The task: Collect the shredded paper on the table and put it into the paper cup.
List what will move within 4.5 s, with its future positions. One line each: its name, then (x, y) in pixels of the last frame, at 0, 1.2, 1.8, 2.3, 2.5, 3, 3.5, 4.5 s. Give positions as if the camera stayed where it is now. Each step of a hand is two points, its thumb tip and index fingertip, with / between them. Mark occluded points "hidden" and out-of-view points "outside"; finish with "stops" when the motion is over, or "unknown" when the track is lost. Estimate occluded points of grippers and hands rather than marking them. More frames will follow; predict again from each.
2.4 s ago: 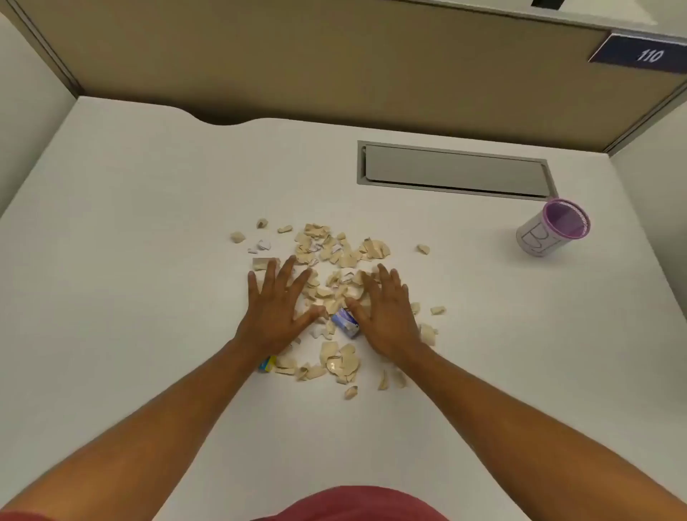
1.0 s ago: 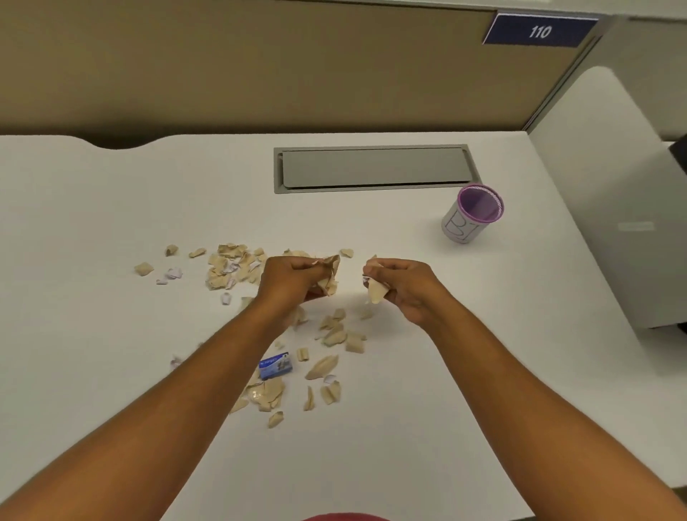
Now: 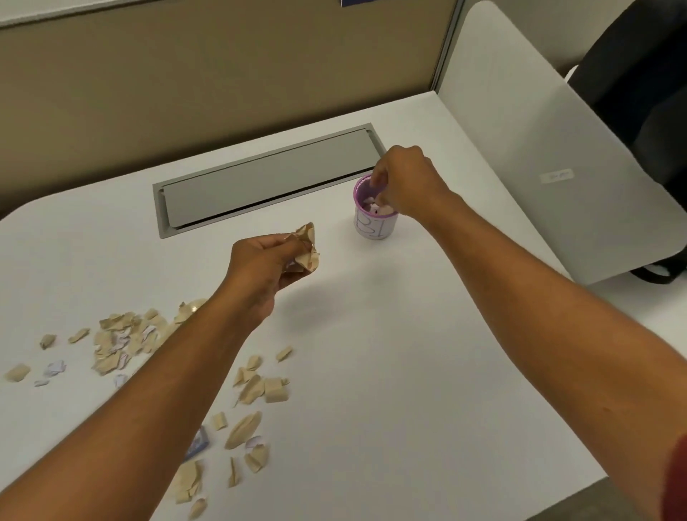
beige shredded paper scraps: (307, 249) (383, 206) (180, 380) (161, 394) (149, 397) (172, 402) (189, 386) (383, 197)
left hand: (306, 251)/(307, 250) (385, 198)/(390, 186) (144, 389)/(138, 379) (136, 417)/(128, 389) (116, 424)/(102, 387) (152, 409)/(164, 400) (166, 381)/(167, 369) (368, 189)/(359, 187)
right hand: (373, 205)/(376, 183) (405, 260)/(411, 240) (306, 389)/(314, 332) (214, 412)/(191, 374) (210, 393)/(168, 353) (220, 399)/(207, 398) (215, 377)/(222, 364) (381, 179)/(387, 171)

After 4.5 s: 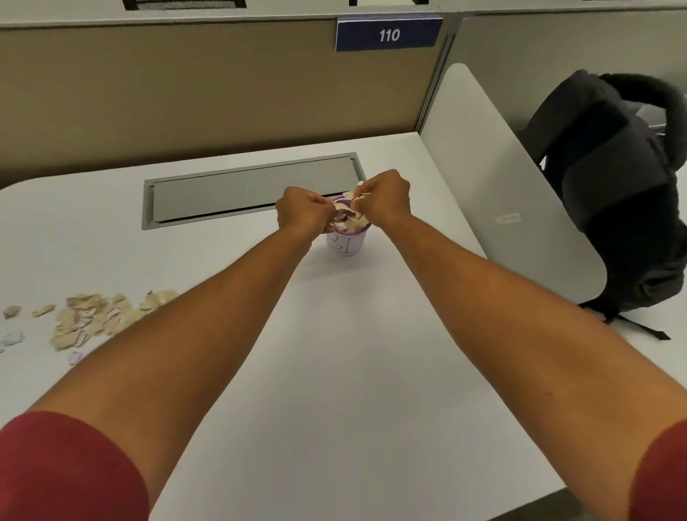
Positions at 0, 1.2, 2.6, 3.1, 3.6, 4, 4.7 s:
beige shredded paper scraps: (348, 216) (107, 313) (71, 342) (66, 349) (62, 367) (82, 368) (189, 317)
left hand: (337, 207)/(330, 205) (306, 275)/(313, 267) (47, 346)/(41, 320) (80, 342)/(81, 303) (72, 388)/(41, 340) (91, 370)/(103, 362) (171, 323)/(172, 315)
right hand: (350, 201)/(358, 194) (375, 189)/(369, 182) (112, 326)/(146, 292) (98, 331)/(110, 293) (104, 378)/(137, 307) (123, 371)/(114, 368) (203, 319)/(208, 309)

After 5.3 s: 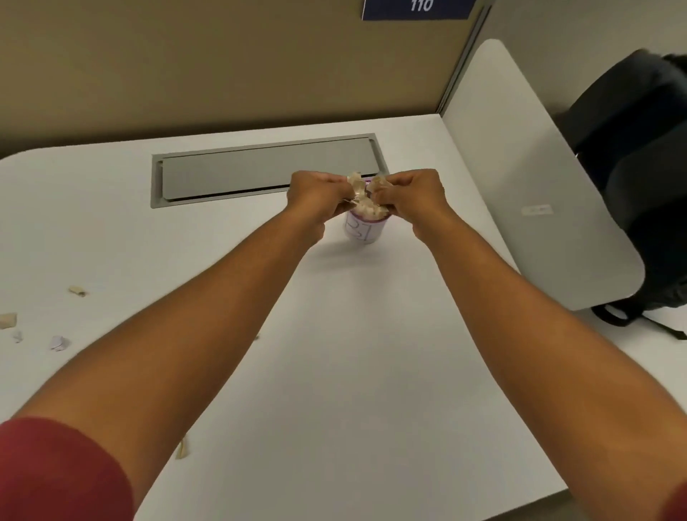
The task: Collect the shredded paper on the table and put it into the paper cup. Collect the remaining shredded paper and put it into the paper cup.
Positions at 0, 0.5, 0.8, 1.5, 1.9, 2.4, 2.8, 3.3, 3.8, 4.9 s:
beige shredded paper scraps: (366, 197) (367, 199) (361, 199) (354, 204) (368, 205) (367, 208) (168, 412) (168, 412) (168, 412) (156, 421)
left hand: (353, 198)/(350, 189) (368, 182)/(367, 178) (358, 191)/(356, 174) (348, 290)/(311, 246) (349, 291)/(311, 246) (348, 291)/(311, 246) (294, 297)/(290, 265) (117, 397)/(105, 374) (46, 394)/(31, 366) (47, 385)/(73, 357)
right hand: (369, 196)/(375, 187) (380, 185)/(383, 179) (369, 202)/(368, 179) (370, 211)/(367, 197) (367, 198)/(364, 185) (364, 199)/(361, 191) (347, 254)/(350, 240) (194, 400)/(202, 356) (166, 358)/(178, 316) (81, 335)/(85, 321)

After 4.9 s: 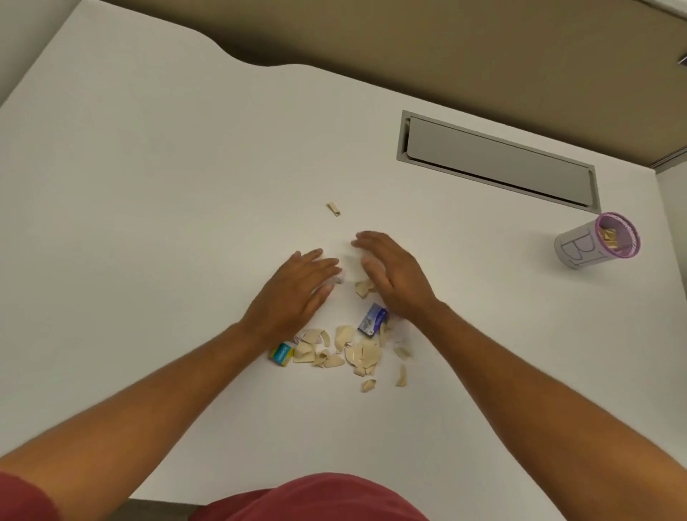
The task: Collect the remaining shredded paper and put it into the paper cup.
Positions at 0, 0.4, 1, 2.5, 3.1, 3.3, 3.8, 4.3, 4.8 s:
beige shredded paper scraps: (349, 344) (348, 339) (357, 344) (365, 350) (421, 336) (466, 314) (641, 237) (619, 234) (613, 236)
small blue and white packet: (372, 319) (372, 319) (374, 333) (368, 335) (381, 341) stops
left hand: (329, 284)/(338, 267) (326, 291)/(333, 273) (333, 384)/(327, 334) (351, 366)/(349, 327) (383, 321)/(377, 316) (464, 303)/(454, 293) (641, 245)/(633, 237) (651, 231)/(629, 222) (606, 227)/(612, 217)
right hand: (368, 255)/(357, 242) (348, 249)/(338, 232) (386, 373)/(416, 316) (379, 372)/(386, 342) (437, 350)/(437, 340) (492, 328)/(486, 319) (652, 239)/(650, 230) (650, 227)/(652, 223) (643, 229)/(648, 211)

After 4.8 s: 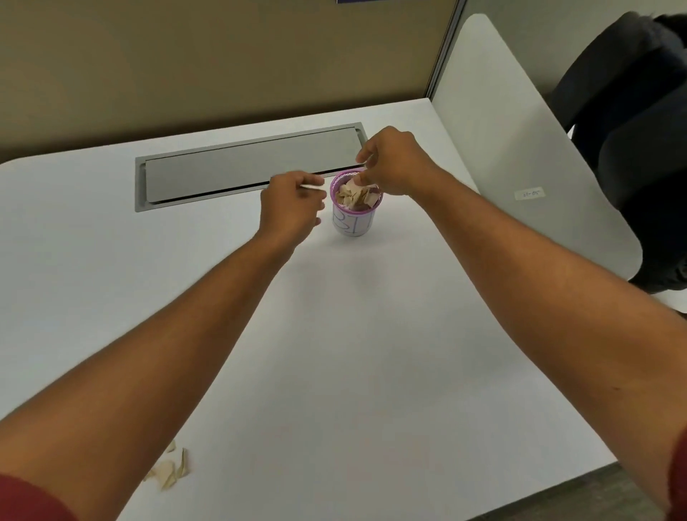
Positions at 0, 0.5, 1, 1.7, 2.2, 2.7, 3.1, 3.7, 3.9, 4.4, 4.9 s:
beige shredded paper scraps: (355, 193) (345, 196) (354, 197) (121, 384) (121, 384) (158, 466) (155, 467) (153, 462) (148, 454) (146, 468) (141, 445)
small blue and white packet: (128, 424) (128, 424) (128, 424) (128, 424) (128, 424) (128, 424) (128, 424) (135, 426) (138, 412) (144, 372) (144, 372)
left hand: (313, 196)/(319, 183) (347, 305)/(310, 249) (347, 306)/(309, 250) (334, 308)/(309, 256) (127, 442)/(97, 400) (123, 474)/(100, 417) (113, 466)/(97, 412) (122, 480)/(114, 437) (126, 465)/(132, 422) (97, 470)/(87, 425) (130, 476)/(109, 418)
right hand: (354, 180)/(361, 157) (353, 209)/(352, 186) (354, 187)/(348, 177) (329, 210)/(327, 208) (200, 360)/(195, 345) (135, 419)/(136, 373) (110, 404)/(118, 361) (150, 473)/(174, 406) (144, 475)/(145, 427) (141, 496)/(151, 417) (137, 482)/(146, 407)

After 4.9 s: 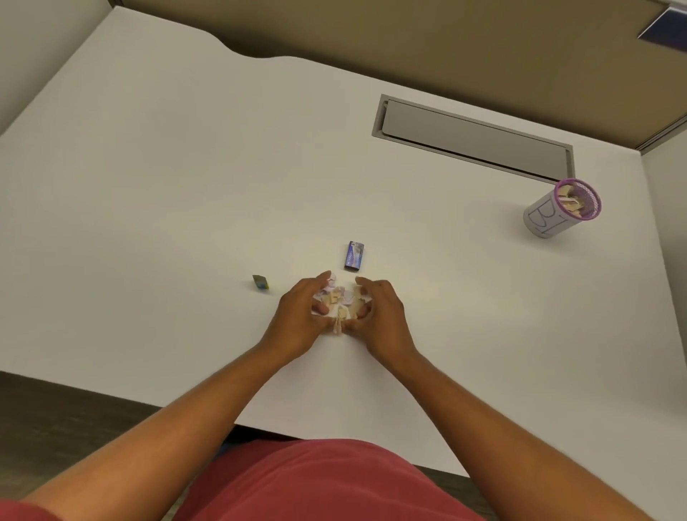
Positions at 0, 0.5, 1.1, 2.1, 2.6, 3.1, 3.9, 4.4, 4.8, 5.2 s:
beige shredded paper scraps: (340, 305) (339, 307) (328, 310) (383, 281) (419, 289) (444, 284) (580, 219) (596, 182) (573, 195) (562, 200)
left hand: (330, 322)/(330, 274) (328, 320)/(335, 272) (300, 321)/(301, 274) (330, 311)/(322, 268) (344, 295)/(335, 259) (352, 299)/(352, 297) (441, 256)/(442, 252) (598, 178)/(589, 176) (584, 176)/(586, 166) (536, 202)/(538, 199)
right hand: (337, 327)/(356, 280) (332, 330)/(345, 282) (322, 331)/(325, 270) (381, 285)/(383, 278) (420, 294)/(422, 286) (450, 287)/(447, 279) (585, 223)/(586, 212) (605, 180)/(607, 174) (591, 181)/(587, 177) (568, 202)/(573, 189)

